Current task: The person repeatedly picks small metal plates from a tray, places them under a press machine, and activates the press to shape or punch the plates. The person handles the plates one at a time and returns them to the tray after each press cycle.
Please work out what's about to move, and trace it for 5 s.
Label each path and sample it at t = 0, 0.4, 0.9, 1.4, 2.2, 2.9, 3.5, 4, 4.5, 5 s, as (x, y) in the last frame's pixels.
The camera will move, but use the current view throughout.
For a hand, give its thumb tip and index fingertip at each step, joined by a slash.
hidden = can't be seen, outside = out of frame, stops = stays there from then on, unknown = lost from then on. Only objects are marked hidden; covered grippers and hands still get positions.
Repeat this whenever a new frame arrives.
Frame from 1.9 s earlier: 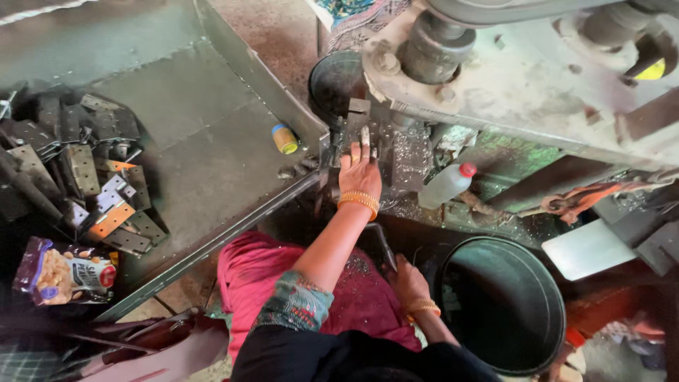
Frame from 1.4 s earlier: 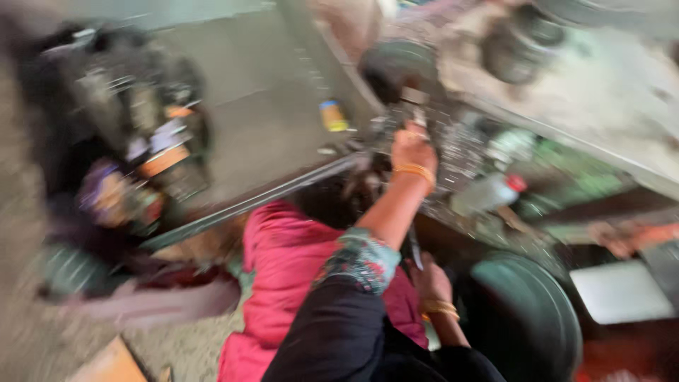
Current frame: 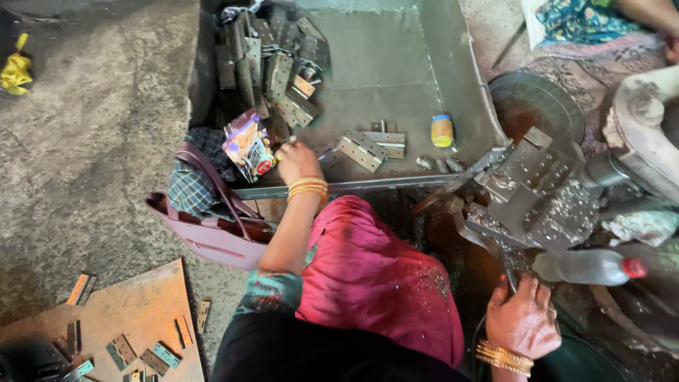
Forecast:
bent metal lever handle: (505, 265) (494, 267) (545, 260) (564, 245) (590, 256) (539, 245) (489, 273) (482, 273) (491, 274) (506, 266)
steel hinge plate: (289, 146) (357, 136) (460, 223) (523, 178) (529, 173) (528, 167) (553, 166) (553, 158) (558, 154) (562, 150)
left hand: (300, 147)/(294, 144) (365, 154)/(363, 135) (462, 232)/(466, 218) (512, 197)/(510, 190) (482, 194)/(481, 182) (502, 183)/(499, 178) (532, 201)/(528, 178) (536, 192)/(536, 182) (537, 186)/(536, 179) (542, 186)/(536, 174)
right hand: (504, 279)/(524, 281) (482, 270)/(502, 263) (479, 260)/(485, 240) (546, 259)/(556, 255) (540, 251)/(557, 240) (533, 266)/(543, 255) (489, 292)/(501, 293) (486, 292)/(498, 295) (489, 292)/(501, 294) (507, 284)/(523, 281)

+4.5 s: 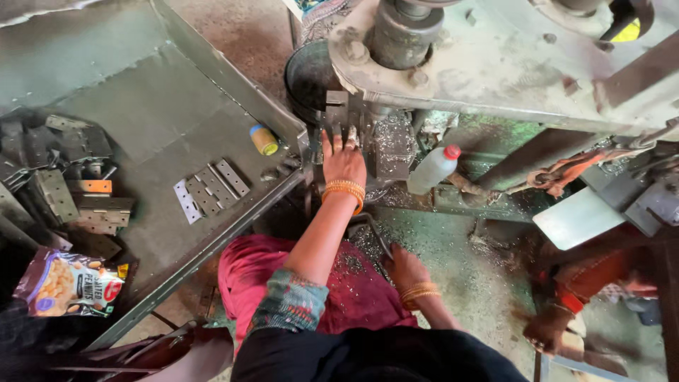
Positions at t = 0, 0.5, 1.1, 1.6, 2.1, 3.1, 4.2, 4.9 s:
bent metal lever handle: (380, 239) (379, 230) (382, 218) (382, 244) (379, 236) (380, 247) (381, 217) (385, 226)
steel hinge plate: (350, 125) (349, 122) (363, 134) (358, 134) (356, 129) (349, 121) (355, 126) hidden
steel hinge plate: (210, 191) (210, 191) (210, 191) (210, 191) (210, 191) (210, 191) (221, 184) (351, 133)
left hand: (358, 156)/(356, 149) (359, 154)/(352, 146) (366, 160)/(362, 162) (358, 169)/(355, 168) (358, 159)/(357, 152) (354, 152)/(352, 149) (233, 188)/(230, 180) (356, 166)/(351, 160)
right hand: (383, 256)/(394, 251) (385, 246)/(395, 235) (383, 231)/(396, 219) (383, 252)/(395, 245) (384, 251)/(396, 247) (385, 254)/(396, 245) (388, 219)/(401, 206) (383, 245)/(394, 234)

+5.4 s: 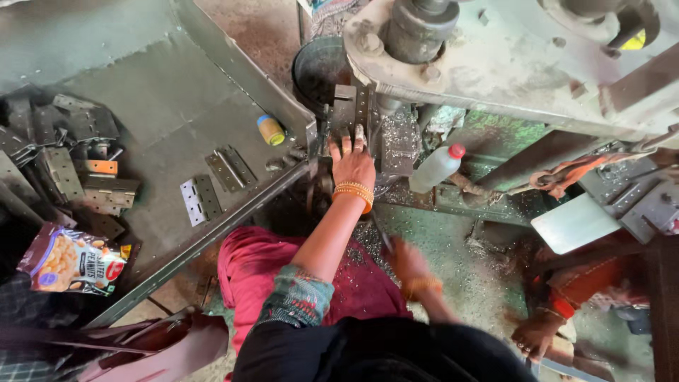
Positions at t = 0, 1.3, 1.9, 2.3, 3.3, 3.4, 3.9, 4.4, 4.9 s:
bent metal lever handle: (382, 233) (391, 216) (398, 211) (388, 235) (389, 233) (389, 227) (391, 234) (392, 230) (389, 222)
steel hinge plate: (361, 123) (365, 155) (373, 142) (374, 130) (373, 123) (371, 125) (368, 120) (376, 124) (376, 124)
left hand: (366, 156)/(365, 149) (358, 177)/(359, 166) (372, 172)/(368, 168) (372, 156)/(368, 149) (372, 158)/(370, 156) (371, 155)/(367, 155) (374, 155)/(371, 145) (264, 176)/(259, 168) (207, 189)/(203, 184)
right hand: (384, 244)/(394, 238) (395, 228)/(411, 205) (401, 221)/(410, 207) (387, 242)/(400, 236) (386, 249)/(399, 246) (387, 252)/(401, 247) (389, 253)/(403, 249) (398, 238)/(414, 224) (397, 222)/(411, 212)

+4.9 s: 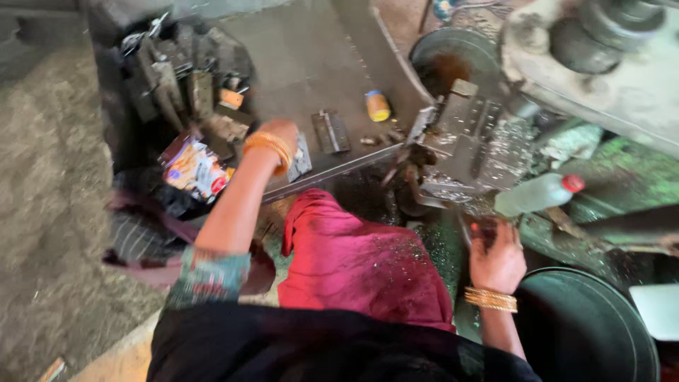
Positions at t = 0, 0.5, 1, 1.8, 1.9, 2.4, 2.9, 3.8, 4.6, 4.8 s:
bent metal lever handle: (465, 226) (464, 233) (448, 245) (451, 242) (453, 239) (456, 235) (481, 219) (449, 237) (449, 235) (454, 233)
shiny steel hinge plate: (298, 157) (482, 136) (470, 121) (479, 116) (481, 115) (485, 105) (488, 135) (471, 127) (469, 117) (472, 120)
left hand: (297, 144)/(294, 139) (469, 179)/(467, 160) (459, 161)/(458, 145) (466, 147)/(465, 139) (465, 149)/(465, 140) (470, 139)/(469, 131) (479, 163)/(488, 152) (463, 162)/(457, 152) (456, 152)/(455, 142) (457, 153)/(455, 145)
right hand: (474, 228)/(492, 223) (453, 241)/(474, 236) (445, 254)/(458, 256) (448, 253)/(464, 250) (446, 252)/(461, 253) (447, 257)/(463, 249) (478, 222)/(499, 208) (445, 254)/(459, 252) (449, 249)/(463, 249) (446, 256)/(455, 253)

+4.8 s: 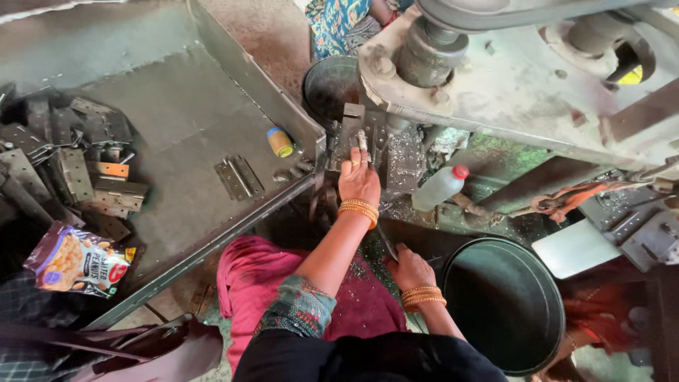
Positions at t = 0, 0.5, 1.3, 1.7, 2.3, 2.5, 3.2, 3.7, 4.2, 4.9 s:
bent metal lever handle: (386, 242) (383, 257) (385, 251) (387, 247) (389, 240) (383, 250) (379, 249) (378, 256) (402, 220) (391, 206)
dark steel hinge plate: (240, 177) (240, 177) (248, 198) (327, 162) (371, 145) (370, 149) (366, 136) (366, 139) (369, 158) (359, 129)
left hand: (366, 170)/(363, 162) (368, 163)/(365, 152) (246, 185)/(222, 177) (316, 171)/(320, 157) (372, 176)/(366, 177) (369, 180)/(365, 176) (365, 167)/(363, 162) (366, 160)/(363, 153) (377, 189)/(365, 165) (359, 154)/(358, 141)
right hand: (385, 265)/(393, 260) (388, 268)/(398, 258) (387, 274)/(396, 264) (389, 268)/(396, 258) (387, 258)/(397, 246) (386, 266)/(395, 260) (385, 261)/(396, 257) (383, 273)/(395, 265) (401, 221)/(415, 207) (396, 220)/(406, 209)

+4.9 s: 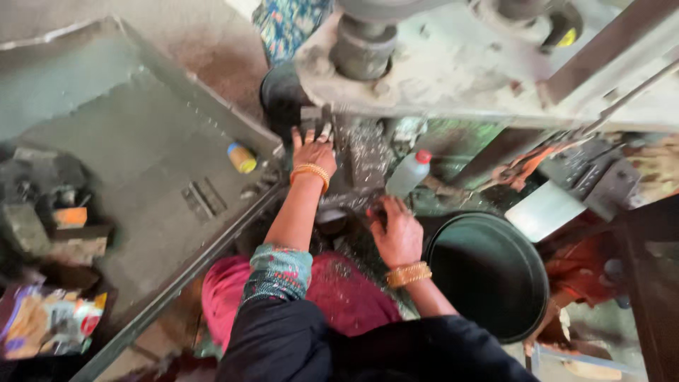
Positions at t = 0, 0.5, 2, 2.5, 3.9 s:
bent metal lever handle: (366, 202) (375, 205) (369, 242) stops
dark steel hinge plate: (327, 129) (337, 173) (339, 139) stops
left hand: (331, 153)/(330, 141) (336, 195)/(339, 185) (342, 172)/(340, 168) (339, 177)/(337, 170) (256, 202)/(253, 193)
right hand: (373, 214)/(382, 202) (376, 212)/(382, 204) (369, 261)/(382, 257) (373, 264)/(384, 255) (380, 257)/(390, 240)

